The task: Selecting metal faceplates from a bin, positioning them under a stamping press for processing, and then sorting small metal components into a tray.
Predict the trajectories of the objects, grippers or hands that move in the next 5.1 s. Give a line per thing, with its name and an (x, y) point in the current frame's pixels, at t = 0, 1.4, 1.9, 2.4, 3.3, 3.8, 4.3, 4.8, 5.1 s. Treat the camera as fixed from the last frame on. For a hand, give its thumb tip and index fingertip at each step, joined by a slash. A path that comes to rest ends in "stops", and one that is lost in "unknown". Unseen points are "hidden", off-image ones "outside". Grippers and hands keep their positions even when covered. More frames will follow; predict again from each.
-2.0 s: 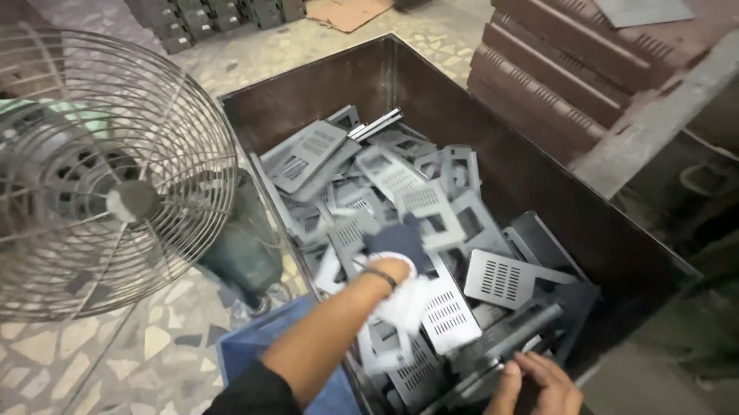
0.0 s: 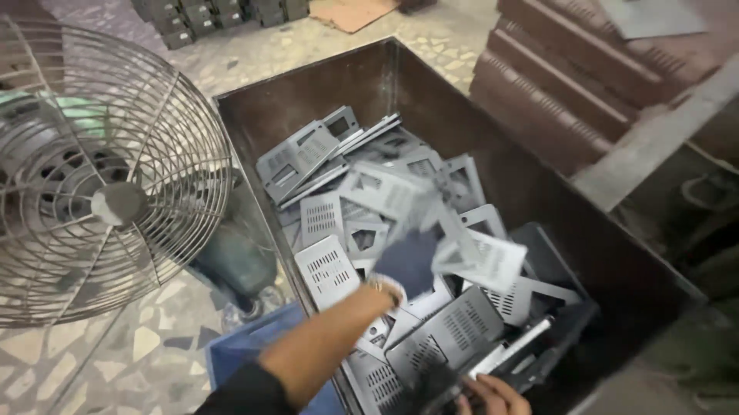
grey vented metal faceplate: (298, 160) (292, 143) (328, 133) (345, 195) (544, 338) outside outside outside outside
left hand: (429, 269)/(433, 242) (317, 172)/(295, 136) (321, 168)/(318, 159) (365, 197)/(365, 183) (504, 297)/(504, 287) (614, 368)/(616, 371) outside outside outside

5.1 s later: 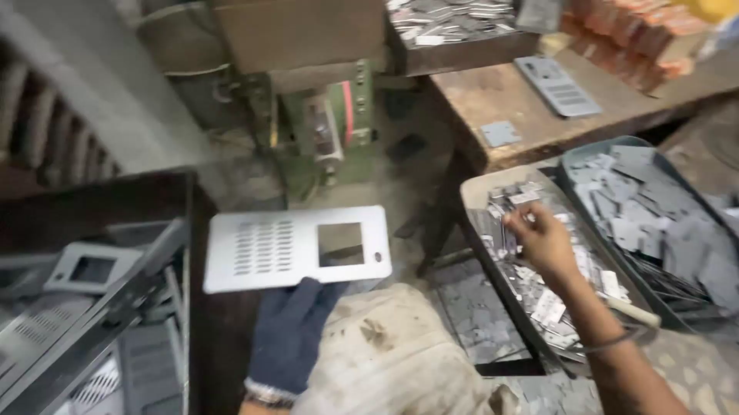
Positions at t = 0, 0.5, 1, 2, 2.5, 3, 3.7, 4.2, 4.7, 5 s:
grey vented metal faceplate: (298, 248) (298, 233) (281, 224) (296, 219) (292, 207) (272, 158) (270, 105) (285, 100) stops
small steel hinge: (516, 218) (335, 249) (330, 235) (347, 235) (344, 224) (328, 166) (329, 124) (329, 97) stops
left hand: (309, 280)/(313, 261) (318, 273)/(315, 246) (299, 262)/(288, 229) (293, 256)/(298, 235) (289, 247)/(288, 223) (274, 195)/(274, 182) (268, 130)/(270, 129) (226, 129)/(228, 121) stops
right hand: (505, 223)/(512, 223) (350, 249)/(345, 237) (374, 232)/(379, 214) (391, 247)/(388, 244) (392, 234)/(389, 234) (381, 167)/(380, 171) (368, 105)/(367, 107) (382, 100)/(380, 103) (389, 102)/(388, 106) (389, 101)/(387, 104)

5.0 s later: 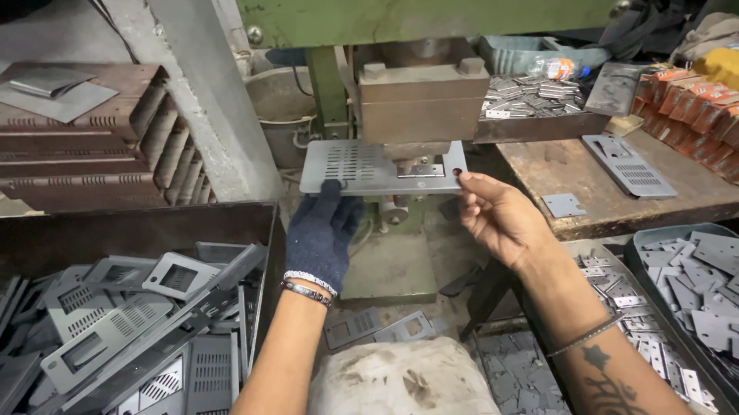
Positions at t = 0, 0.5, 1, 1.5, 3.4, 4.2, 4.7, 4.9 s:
grey vented metal faceplate: (382, 168) (370, 174) (351, 168) (349, 169) (401, 287) (424, 285) stops
small steel hinge: (420, 169) (403, 171) (387, 172) (380, 173) (388, 314) (399, 306) (390, 300) (392, 300)
small square metal cover plate: hidden hidden hidden hidden (447, 251) (424, 315) (415, 313) (416, 312)
left hand: (331, 188)/(332, 182) (334, 189)/(338, 187) (310, 188)/(317, 187) (317, 196)/(319, 189) (376, 359)/(385, 341) (391, 327)/(404, 316) (384, 325)/(388, 313) (385, 325)/(387, 309)
right hand: (467, 177)/(466, 180) (465, 178)/(462, 180) (441, 180)/(437, 180) (439, 184)/(436, 184) (466, 277)/(482, 229) (442, 293)/(442, 281) stops

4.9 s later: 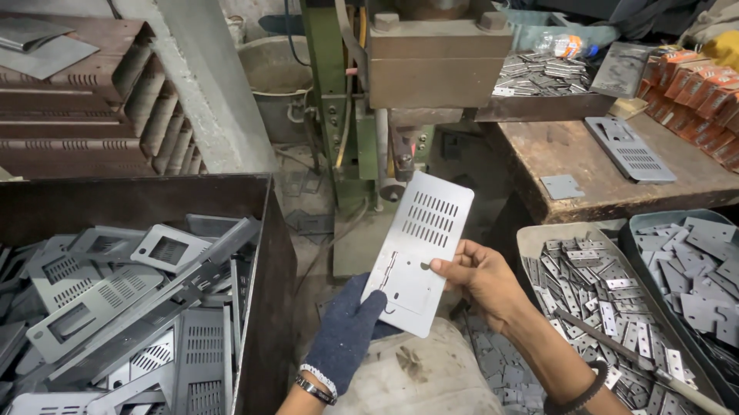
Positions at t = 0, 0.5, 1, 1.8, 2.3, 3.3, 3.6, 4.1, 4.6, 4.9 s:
grey vented metal faceplate: (418, 254) (421, 253) (423, 251) (427, 250) (441, 233) (426, 177) (420, 177) (421, 171) stops
small steel hinge: (388, 272) (390, 272) (391, 270) (394, 266) (407, 248) (394, 167) (394, 169) (397, 161) hidden hidden
small square metal cover plate: (412, 285) (414, 284) (416, 283) (418, 281) (432, 265) (424, 176) (423, 175) (427, 166) stops
left hand: (380, 297)/(382, 281) (380, 296)/(385, 280) (384, 294)/(386, 278) (385, 289)/(386, 275) (396, 269)/(394, 254) (389, 184)/(401, 179) (394, 206)/(392, 177) (402, 192)/(402, 173) (408, 182)/(400, 156) (399, 194)/(398, 179)
right hand: (434, 265)/(434, 253) (438, 265)/(438, 252) (439, 265)/(439, 251) (445, 261)/(442, 251) (463, 247)/(463, 235) (454, 150)/(453, 151) (452, 150)/(454, 148) (457, 142)/(458, 135) (466, 129)/(466, 128) (463, 130)/(454, 124)

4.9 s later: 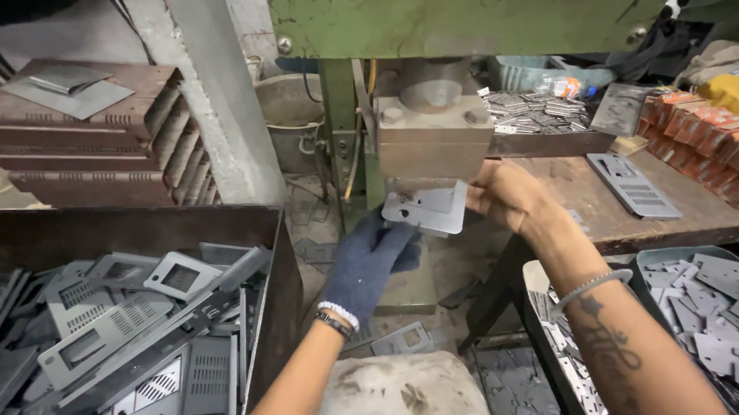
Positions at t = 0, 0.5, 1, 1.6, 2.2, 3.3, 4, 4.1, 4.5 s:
grey vented metal faceplate: (426, 203) (517, 160) hidden hidden hidden hidden hidden hidden hidden
grey vented metal faceplate: (105, 338) (105, 338) (89, 333) (204, 315) (309, 331) (377, 329) (378, 267) (370, 274) (364, 269)
small steel hinge: hidden hidden hidden hidden (558, 282) (400, 290) (423, 266) (418, 271) (409, 283)
left hand: (402, 229)/(402, 214) (223, 306)/(197, 288) (183, 349)/(165, 342) (221, 324)/(231, 331) (276, 286)/(326, 287) (416, 333)/(367, 269) (405, 315)/(406, 298) (392, 299)/(394, 281) (369, 298)/(371, 283)
right hand: (464, 169)/(456, 163) (546, 163)/(551, 170) (625, 347)/(624, 341) (555, 321)/(563, 320) (560, 297)/(562, 290) (425, 297)/(434, 280) (446, 281)/(441, 274) (442, 286)/(435, 277) (446, 299)/(441, 286)

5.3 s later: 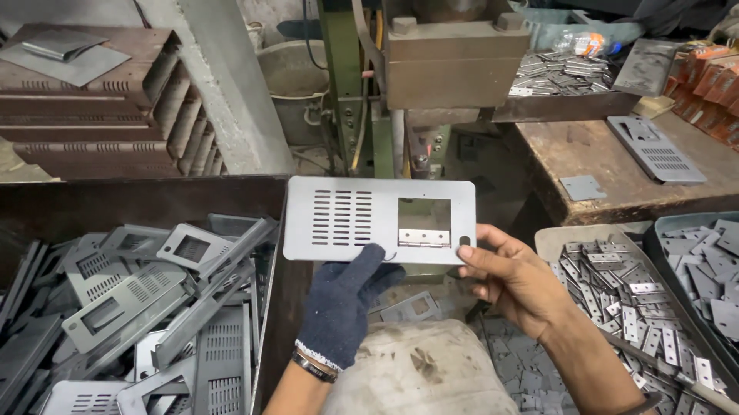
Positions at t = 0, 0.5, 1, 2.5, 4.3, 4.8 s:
grey vented metal faceplate: (379, 220) (384, 207) (387, 149) (394, 139) hidden (399, 262)
small steel hinge: (424, 237) (430, 222) (428, 164) (442, 144) hidden (382, 287)
left hand: (371, 252)/(373, 239) (374, 240)/(383, 232) (376, 172)/(381, 166) (354, 151)/(353, 152) unknown
right hand: (465, 250)/(458, 237) (472, 230)/(462, 218) (472, 165)/(475, 165) (485, 145)/(482, 147) (582, 194)/(618, 178) (471, 257)/(471, 248)

